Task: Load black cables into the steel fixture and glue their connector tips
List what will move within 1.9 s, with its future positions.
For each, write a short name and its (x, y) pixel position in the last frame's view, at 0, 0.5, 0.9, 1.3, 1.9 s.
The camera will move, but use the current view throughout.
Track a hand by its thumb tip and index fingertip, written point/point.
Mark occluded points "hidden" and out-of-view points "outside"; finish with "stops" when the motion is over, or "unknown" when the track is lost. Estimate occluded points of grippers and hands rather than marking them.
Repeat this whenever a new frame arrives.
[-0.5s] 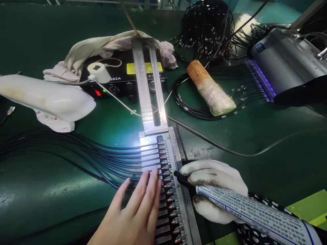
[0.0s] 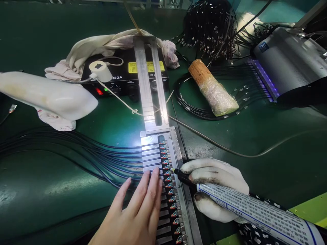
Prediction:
glue tube with blue print and black nozzle: (258, 213) (267, 222) (265, 228) stops
right hand: (196, 191)/(191, 183) (201, 202)/(197, 188) (198, 204)/(194, 192) (199, 201)/(193, 191) (201, 202)/(195, 193)

